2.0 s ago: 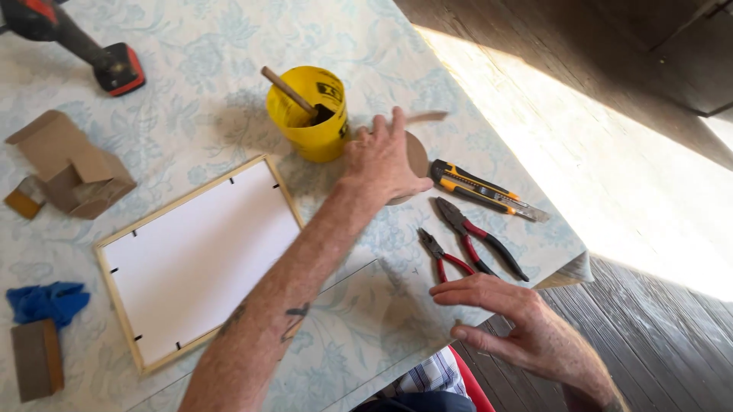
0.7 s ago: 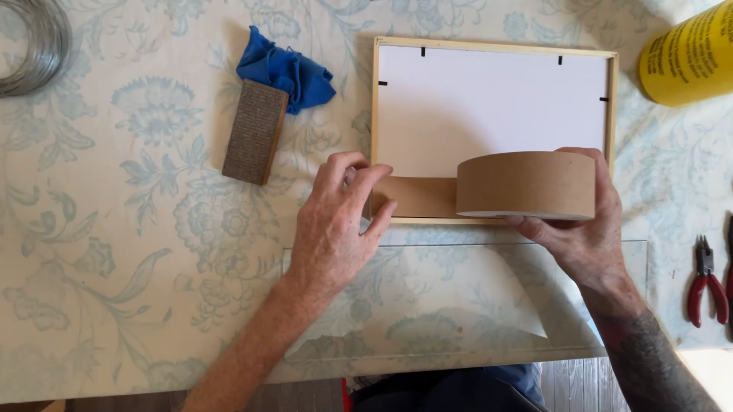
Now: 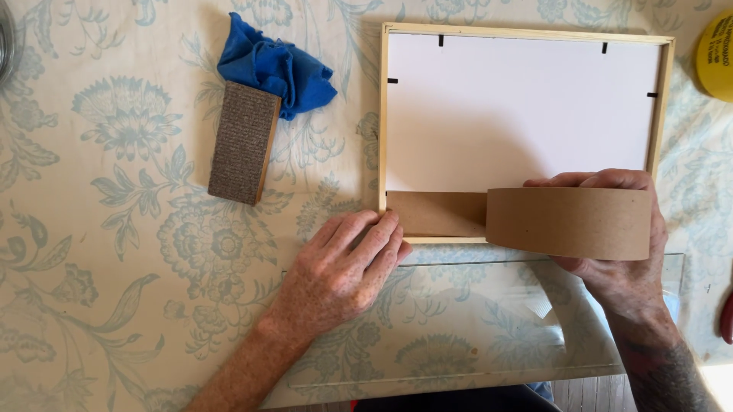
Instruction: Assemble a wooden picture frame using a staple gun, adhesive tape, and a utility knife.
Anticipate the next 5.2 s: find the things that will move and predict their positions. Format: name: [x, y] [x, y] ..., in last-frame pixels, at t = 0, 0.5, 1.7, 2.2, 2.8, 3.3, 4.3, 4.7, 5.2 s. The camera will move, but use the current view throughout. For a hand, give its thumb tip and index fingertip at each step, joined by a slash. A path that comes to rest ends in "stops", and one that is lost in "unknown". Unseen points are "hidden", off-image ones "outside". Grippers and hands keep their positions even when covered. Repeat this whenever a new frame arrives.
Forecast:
brown paper tape roll: [568, 222] [566, 228] [598, 227] outside outside outside outside stops
brown paper tape strip: [438, 214] [447, 219] [502, 229] [626, 234] [643, 247] [662, 261] [545, 239] [551, 240] [555, 242]
left hand: [411, 241]/[398, 229] [411, 240]/[401, 227] [410, 240]/[405, 233] [416, 244]/[410, 235] [407, 245]/[404, 238] [404, 245]/[403, 240] [398, 243]/[394, 233] stops
right hand: [555, 257]/[591, 186] [565, 266]/[594, 192] [606, 271]/[646, 194] outside outside outside [630, 232]/[634, 215] [627, 233]/[633, 219] [627, 234]/[630, 213]

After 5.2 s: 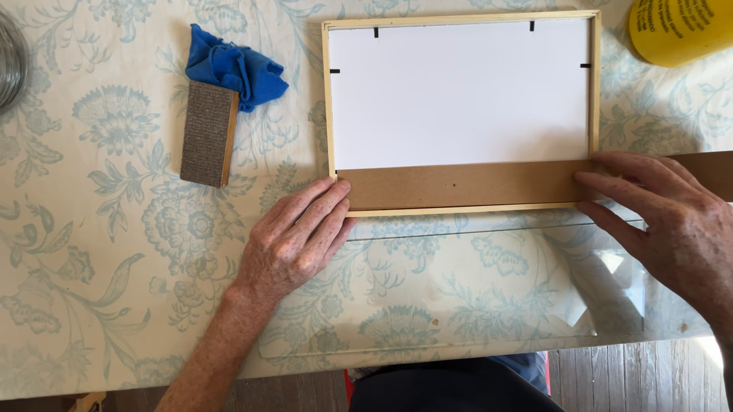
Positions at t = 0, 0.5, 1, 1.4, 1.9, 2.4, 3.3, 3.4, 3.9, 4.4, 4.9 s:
brown paper tape roll: [704, 172] [704, 172] [704, 172] [704, 172] [704, 172] [704, 172] [704, 172] [730, 168] outside outside outside
brown paper tape strip: [463, 185] [465, 183] [507, 178] [505, 175] [506, 176] [503, 180] [581, 184] [581, 184] [665, 223] outside outside
left hand: [351, 211]/[347, 200] [353, 211]/[347, 198] [352, 212]/[346, 201] [353, 211]/[347, 202] [354, 208]/[348, 200] [352, 211]/[346, 203] [406, 173]/[365, 185] [497, 183]/[482, 156] [610, 195]/[593, 173] [703, 382]/[679, 371] outside
right hand: [580, 197]/[579, 176] [584, 200]/[578, 176] [604, 199]/[593, 180] [598, 192]/[596, 180] [595, 165]/[593, 155] [594, 157]/[592, 153] [699, 193]/outside [706, 194]/outside outside outside outside

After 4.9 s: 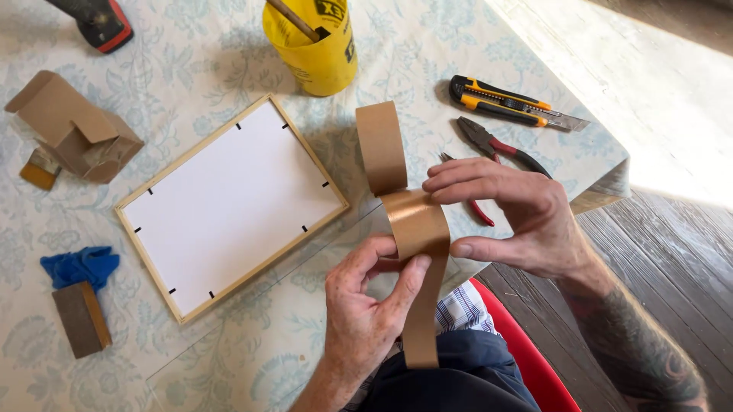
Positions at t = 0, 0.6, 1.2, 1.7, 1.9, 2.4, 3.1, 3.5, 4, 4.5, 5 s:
brown paper tape strip: [424, 280] [410, 263] [386, 258] [366, 256] [351, 260] [368, 250] [369, 258] [374, 273] [378, 275] [387, 272] [363, 305]
left hand: [424, 259]/[416, 258] [423, 220]/[413, 218] [399, 188]/[396, 176] [389, 185]/[376, 160] [382, 178]/[365, 167] [376, 170]/[366, 159] [391, 170]/[389, 170] [405, 177]/[400, 176] [399, 181]/[396, 179] [386, 184]/[387, 190] [390, 178]/[390, 167]
right hand: [450, 252]/[437, 203] [429, 218]/[424, 180] [423, 185]/[417, 172] [413, 145]/[408, 149] [409, 158]/[402, 138] [408, 164]/[411, 135] [404, 159]/[407, 140] [389, 161]/[389, 154] [401, 164]/[396, 158] [411, 166]/[413, 162] [402, 180]/[402, 173]

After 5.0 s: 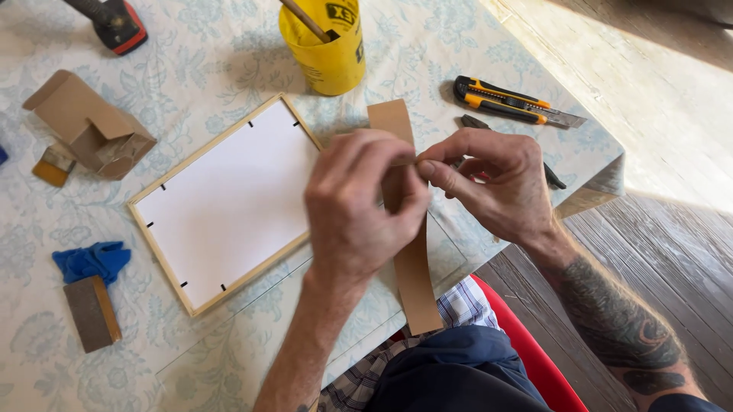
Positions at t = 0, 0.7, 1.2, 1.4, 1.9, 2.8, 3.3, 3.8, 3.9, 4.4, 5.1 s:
brown paper tape strip: [412, 254] [405, 250] [414, 264] [411, 256] [415, 256] [409, 238] [410, 236] [411, 240] [410, 241] [412, 245] [398, 249]
black and orange utility knife: [513, 103] [513, 103] [513, 103] [513, 103] [513, 103] [580, 138] [545, 141] [533, 140] [526, 131] [521, 119] [533, 112]
left hand: [410, 167]/[411, 155] [379, 176]/[376, 153] [408, 178]/[410, 181] [375, 182]/[377, 181] [377, 197]/[370, 172] [372, 169]/[368, 152] [377, 169]/[373, 151] [386, 168]/[380, 148] [398, 173]/[389, 150] [424, 181]/[415, 171] [430, 184]/[416, 170]
right hand: [420, 169]/[420, 164] [426, 169]/[426, 169] [433, 177]/[425, 176] [508, 151]/[508, 155] [520, 128]/[516, 95] [576, 141]/[574, 126] [544, 148]/[543, 128] [523, 148]/[525, 124] [522, 135]/[520, 113] [519, 119]/[519, 103] [530, 110]/[528, 94]

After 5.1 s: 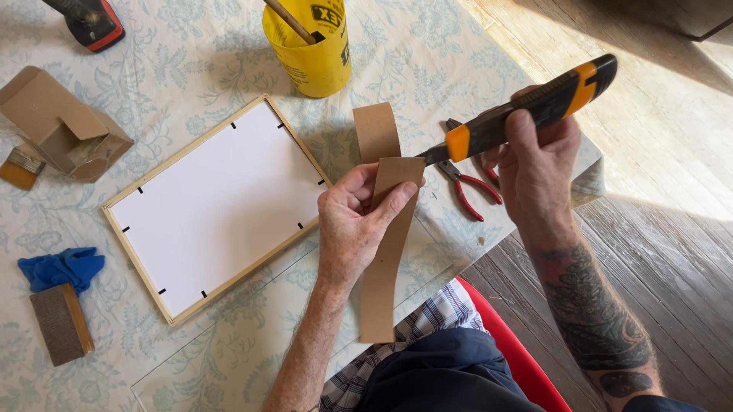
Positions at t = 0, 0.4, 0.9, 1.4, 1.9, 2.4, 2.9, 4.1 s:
brown paper tape roll: [377, 133] [377, 133] [377, 133] [377, 133] [377, 133] [377, 133] [358, 140] [363, 130]
brown paper tape strip: [384, 252] [377, 258] [374, 263] [382, 260] [344, 172] [352, 191] [298, 270] [316, 286]
black and orange utility knife: [515, 116] [519, 115] [515, 116] [590, 69] [479, 75] [474, 92] stops
black foam brush with wooden handle: [294, 23] [294, 23] [294, 23] [294, 23] [294, 23] [294, 23] [294, 23] outside
left hand: [415, 186]/[402, 173] [418, 194]/[406, 177] [421, 198]/[412, 184] [412, 200]/[408, 184] [340, 87]/[335, 97] [335, 101]/[330, 125] [196, 251]/[210, 238] [330, 79]/[271, 4]
right hand: [513, 114]/[511, 98] [518, 113]/[515, 99] [516, 113]/[511, 97] [621, 59]/[594, 87] [468, 68]/[481, 48] [397, 137]/[363, 100] [382, 131]/[359, 93] outside

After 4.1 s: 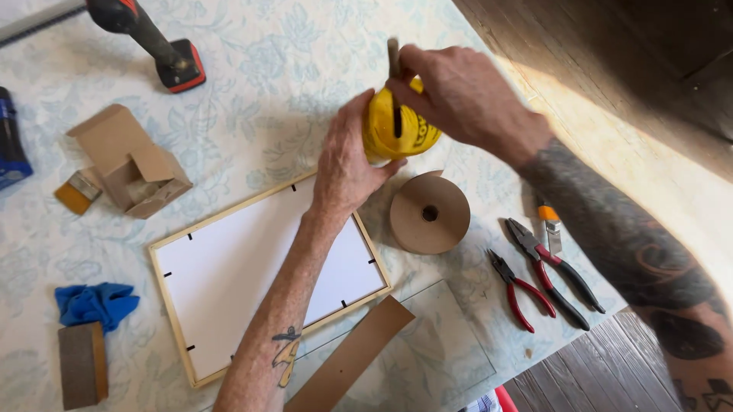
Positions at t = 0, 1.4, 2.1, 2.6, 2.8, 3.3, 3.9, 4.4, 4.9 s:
brown paper tape strip: [349, 359] [349, 359] [342, 380] [349, 377] [349, 377] [341, 381] [338, 387] [337, 385] [331, 396]
black foam brush with wooden handle: [395, 92] hidden outside outside outside [380, 404] outside [393, 397] outside
left hand: [407, 161]/[372, 92] outside/[268, 386] outside outside outside outside outside outside outside

